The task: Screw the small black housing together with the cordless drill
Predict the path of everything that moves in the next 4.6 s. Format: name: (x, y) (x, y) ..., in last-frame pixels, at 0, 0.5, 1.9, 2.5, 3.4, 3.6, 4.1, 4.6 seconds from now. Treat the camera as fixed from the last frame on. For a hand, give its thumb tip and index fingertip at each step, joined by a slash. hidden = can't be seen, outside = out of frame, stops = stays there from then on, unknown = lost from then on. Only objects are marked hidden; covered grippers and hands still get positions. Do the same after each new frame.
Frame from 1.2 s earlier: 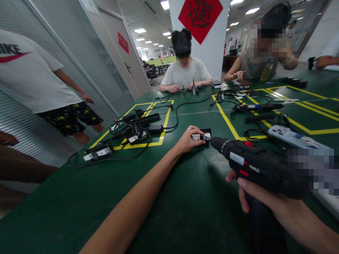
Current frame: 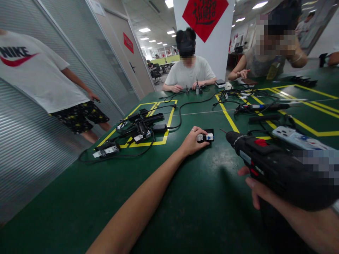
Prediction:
black cordless drill: (278, 176) (230, 176) (222, 172) stops
tiny black plastic piece: hidden hidden hidden hidden hidden hidden (186, 133) (169, 145)
left hand: (208, 144)/(208, 135) (211, 148)/(210, 130) (205, 137)/(201, 131) (205, 144)/(204, 134) (208, 143)/(208, 134) (208, 143)/(208, 134) (191, 137)/(190, 131) (171, 146)/(173, 142)
right hand: (245, 174)/(244, 170) (240, 195)/(236, 155) (233, 189)/(228, 161) stops

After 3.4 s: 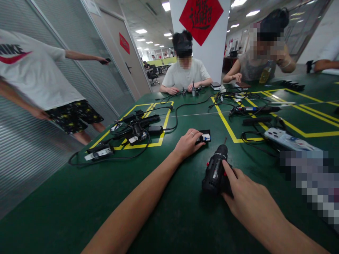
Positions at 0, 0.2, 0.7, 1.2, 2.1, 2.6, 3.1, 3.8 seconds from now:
tiny black plastic piece: hidden hidden (182, 135) (165, 147) hidden hidden (111, 173) (111, 173)
left hand: (204, 144)/(204, 136) (204, 144)/(204, 136) (187, 139)/(186, 133) (167, 148)/(169, 144) (112, 173)/(114, 171) (139, 160)/(143, 152) (200, 141)/(204, 134) (202, 143)/(200, 134)
right hand: (228, 189)/(223, 161) (228, 190)/(222, 162) (228, 190)/(222, 162) (227, 189)/(222, 162) (228, 191)/(222, 162) (225, 189)/(222, 160) (209, 144)/(210, 133) (205, 139)/(206, 133)

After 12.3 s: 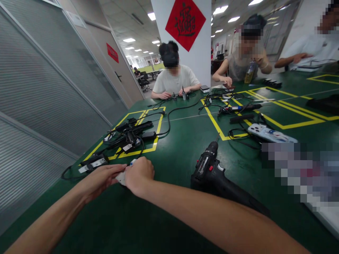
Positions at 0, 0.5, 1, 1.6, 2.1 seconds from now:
small black housing with white insert: (125, 175) (178, 145) (183, 145) stops
left hand: (128, 167)/(131, 167) (180, 138)/(179, 141) (184, 137)/(184, 138) (183, 139)/(183, 139) (185, 138)/(186, 143)
right hand: (129, 168)/(134, 166) (178, 141)/(179, 143) (184, 140)/(184, 141) (184, 139)/(185, 141) (185, 139)/(186, 139)

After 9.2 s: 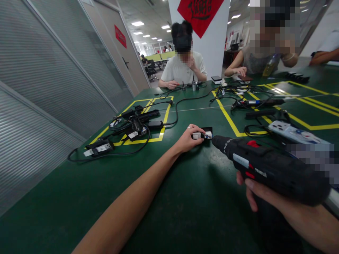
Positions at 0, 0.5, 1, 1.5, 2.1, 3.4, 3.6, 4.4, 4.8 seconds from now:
left hand: (203, 140)/(206, 134) (204, 138)/(207, 134) (205, 138)/(206, 134) (205, 138)/(207, 134) (205, 138)/(206, 134) (204, 138)/(201, 127) (204, 137)/(201, 127) (204, 138)/(204, 129) (204, 136)/(206, 133)

